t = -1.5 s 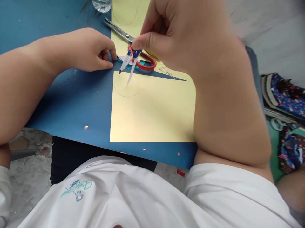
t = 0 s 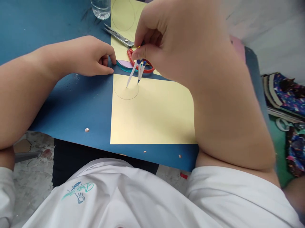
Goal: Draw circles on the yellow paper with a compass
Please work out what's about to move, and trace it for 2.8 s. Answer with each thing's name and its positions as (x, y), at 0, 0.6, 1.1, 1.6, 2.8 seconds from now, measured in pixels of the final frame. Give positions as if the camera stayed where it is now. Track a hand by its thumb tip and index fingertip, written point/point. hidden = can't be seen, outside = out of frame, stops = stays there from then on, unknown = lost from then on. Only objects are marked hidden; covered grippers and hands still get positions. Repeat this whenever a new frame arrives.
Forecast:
blue and white drawing compass: (137, 70) (123, 71) (131, 77) (122, 68) (124, 72)
right hand: (141, 52)/(138, 55) (130, 62)/(115, 65) (142, 63)/(122, 76) (124, 53)/(116, 54) (127, 52)/(136, 48)

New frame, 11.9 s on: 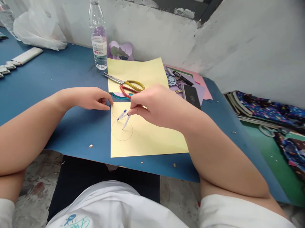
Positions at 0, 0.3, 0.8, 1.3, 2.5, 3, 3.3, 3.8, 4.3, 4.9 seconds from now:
blue and white drawing compass: (126, 116) (131, 124) (117, 125) (132, 111) (144, 100) (151, 98) (151, 99) (152, 100) stops
left hand: (110, 110)/(111, 108) (110, 110)/(111, 108) (109, 111)/(110, 109) (109, 110)/(110, 108) (130, 110)/(129, 108) (136, 111)/(134, 112) (137, 112)/(136, 110) (143, 110)/(140, 112) (147, 111)/(141, 112) (146, 111)/(140, 112)
right hand: (130, 109)/(139, 115) (129, 118)/(141, 123) (115, 116)/(129, 122) (131, 100)/(154, 103) (142, 82)/(167, 90) (149, 81)/(169, 92) unknown

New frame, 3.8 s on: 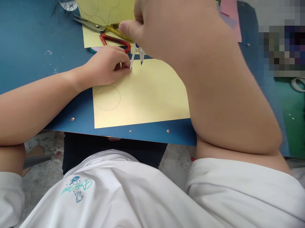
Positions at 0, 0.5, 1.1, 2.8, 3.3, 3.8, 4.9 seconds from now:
blue and white drawing compass: (137, 52) (138, 52) (139, 52) (132, 54) (128, 55) (127, 51) hidden
left hand: (130, 73)/(128, 77) (135, 73)/(129, 76) (134, 73)/(128, 76) (138, 62)/(124, 51) (142, 63)/(131, 65) (129, 72)/(132, 52) (107, 64)/(112, 61)

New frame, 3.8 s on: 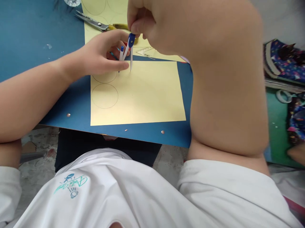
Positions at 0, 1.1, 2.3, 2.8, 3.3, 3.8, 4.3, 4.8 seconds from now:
blue and white drawing compass: (128, 51) hidden (138, 66) (140, 51) (127, 56) (135, 62) (126, 51) hidden
left hand: (129, 71)/(133, 52) (107, 61)/(112, 60) (109, 64)/(112, 61) (110, 64)/(112, 61) (105, 53)/(110, 50) stops

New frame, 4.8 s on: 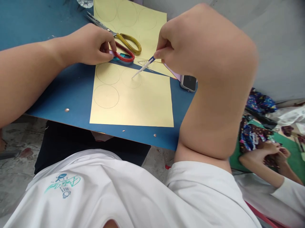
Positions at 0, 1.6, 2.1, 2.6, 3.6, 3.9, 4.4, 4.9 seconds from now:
blue and white drawing compass: hidden (135, 69) (145, 66) (143, 64) (133, 62) (144, 60) (145, 70) (143, 54)
left hand: (111, 56)/(114, 53) (111, 58)/(115, 54) (113, 58)/(115, 54) (112, 57)/(115, 54) (111, 57)/(114, 54) (113, 59)/(115, 54) (112, 59)/(115, 53) (117, 63)/(120, 58)

